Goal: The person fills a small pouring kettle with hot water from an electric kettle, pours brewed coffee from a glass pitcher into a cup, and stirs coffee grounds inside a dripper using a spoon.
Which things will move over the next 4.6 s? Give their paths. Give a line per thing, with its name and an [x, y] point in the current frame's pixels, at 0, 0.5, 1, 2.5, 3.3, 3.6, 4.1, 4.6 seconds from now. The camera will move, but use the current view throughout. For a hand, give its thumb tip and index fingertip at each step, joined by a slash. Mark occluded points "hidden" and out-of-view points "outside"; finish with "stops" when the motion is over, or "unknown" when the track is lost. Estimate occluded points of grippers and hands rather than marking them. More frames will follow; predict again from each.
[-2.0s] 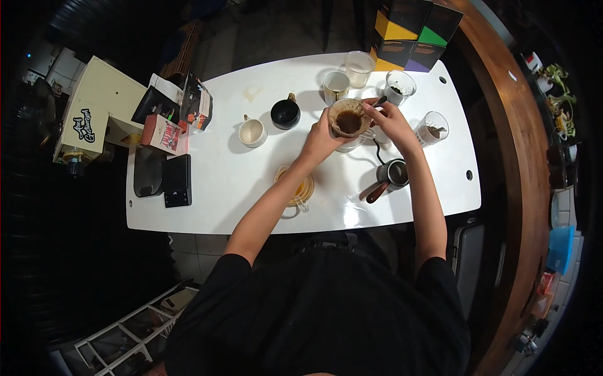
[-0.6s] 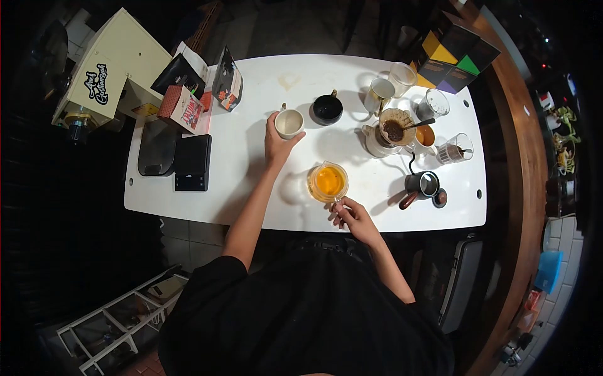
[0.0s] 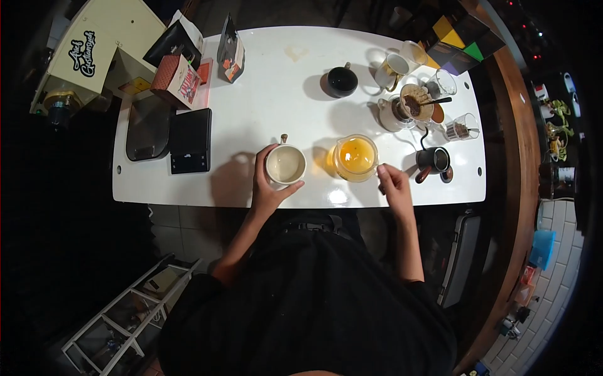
cream ceramic cup: [285, 164] [289, 172] [306, 179] [298, 187] [299, 184] [293, 182] [283, 178] [278, 165]
glass coffee pitcher: [355, 157] [366, 169] [366, 172] [328, 167] [316, 154] [305, 152] [293, 152] [280, 148]
left hand: [302, 183]/[277, 147] [307, 191]/[279, 152] [324, 199]/[295, 159] [324, 209]/[284, 163] [323, 208]/[279, 162] [320, 206]/[274, 157] [313, 202]/[266, 150] [306, 192]/[256, 140]
right hand: [378, 166]/[379, 184] [394, 170]/[406, 191] [387, 173]/[406, 184] [344, 188]/[364, 177] [333, 192]/[342, 172] [334, 199]/[342, 187] [332, 207]/[330, 199] [328, 199]/[325, 199]

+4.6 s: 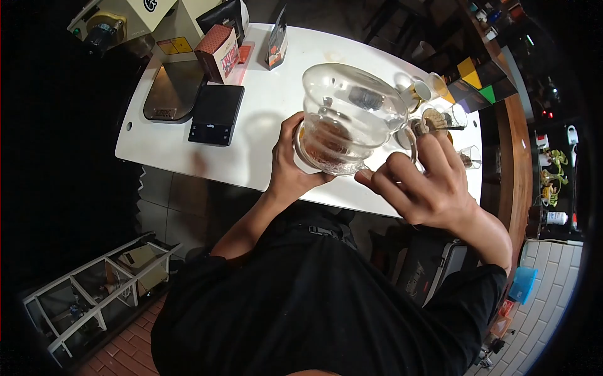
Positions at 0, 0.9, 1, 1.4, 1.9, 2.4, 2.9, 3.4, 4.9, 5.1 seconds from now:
cream ceramic cup: [320, 144] [310, 150] [314, 154] [330, 175] [337, 207] [341, 160] [333, 112] [340, 78] [353, 63] [353, 63]
glass coffee pitcher: [350, 118] [351, 159] [354, 160] [364, 166] [367, 179] [360, 167] [359, 167] [357, 157] stops
left hand: [342, 173]/[307, 116] [324, 176]/[304, 123] [328, 180]/[310, 126] [343, 202]/[331, 150] [350, 232]/[337, 183] [351, 186]/[341, 138] [343, 132]/[330, 94] [349, 94]/[335, 64] [342, 70]/[321, 41] [368, 99]/[358, 65]
right hand: [380, 171]/[383, 166] [375, 169]/[369, 184] [377, 171]/[370, 185] [384, 181]/[375, 191] [387, 194]/[375, 204] [380, 180]/[371, 192] [372, 191]/[371, 192] [362, 181]/[360, 184] [428, 168]/[432, 164] [441, 166]/[441, 163]

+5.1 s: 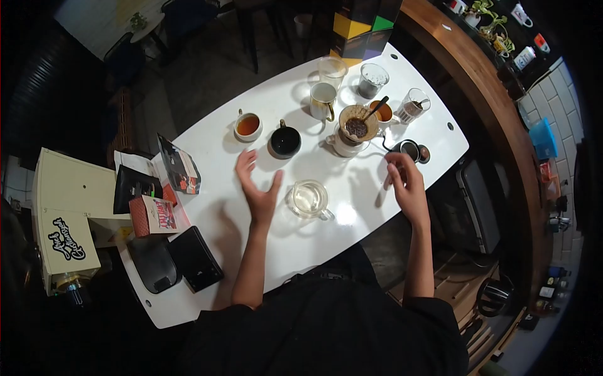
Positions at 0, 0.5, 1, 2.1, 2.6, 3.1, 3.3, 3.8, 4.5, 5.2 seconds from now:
coffee dripper with paper filter: [357, 124] [358, 124] [350, 122] [303, 195] [301, 192] [304, 191] [307, 190] [314, 193] [304, 195] [301, 196]
dark metal spoon: [373, 111] [374, 110] [365, 105] [313, 169] [314, 168] [318, 176] [323, 183] [322, 195] [329, 193] [331, 196]
left hand: [280, 172]/[246, 150] [370, 149]/[330, 105] [367, 145]/[337, 110] [330, 210]/[281, 191] [321, 210]/[283, 195] [322, 208]/[293, 193] stops
right hand: [392, 166]/[389, 160] [384, 136]/[383, 128] [384, 128]/[382, 126] [339, 189]/[337, 185] [328, 155]/[329, 159] [321, 169]/[331, 170] [328, 177]/[334, 176] [324, 197]/[325, 192] [343, 200]/[343, 193] [342, 199]/[341, 195]

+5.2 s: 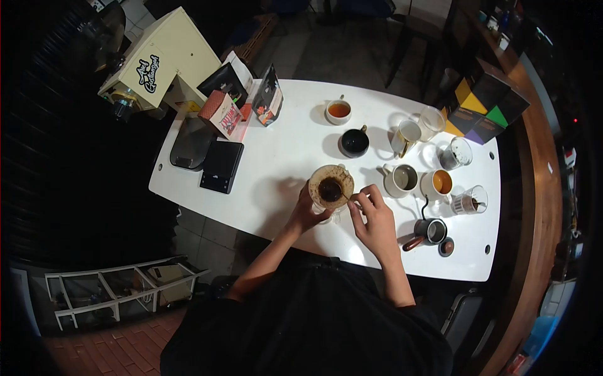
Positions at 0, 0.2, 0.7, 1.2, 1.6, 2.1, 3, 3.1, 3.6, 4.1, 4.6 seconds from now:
right hand: [352, 205]/[354, 201] [349, 204]/[351, 201] [357, 195]/[358, 193] [356, 194]/[358, 198] [366, 185]/[366, 197] [358, 201]/[361, 199] [354, 200]/[356, 199] [350, 201]/[353, 200] stops

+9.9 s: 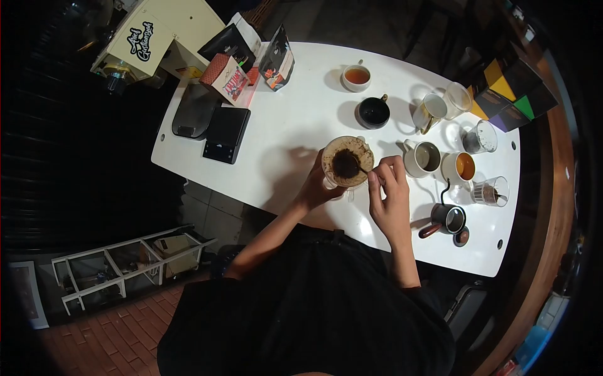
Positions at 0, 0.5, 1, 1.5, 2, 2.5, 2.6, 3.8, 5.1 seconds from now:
right hand: [370, 174]/[374, 176] [374, 176]/[377, 177] [374, 175]/[379, 174] [361, 182]/[366, 180] [365, 183]/[370, 182] [370, 179]/[375, 179] [369, 179]/[374, 180] [369, 179]/[374, 178] [368, 185]/[374, 184]

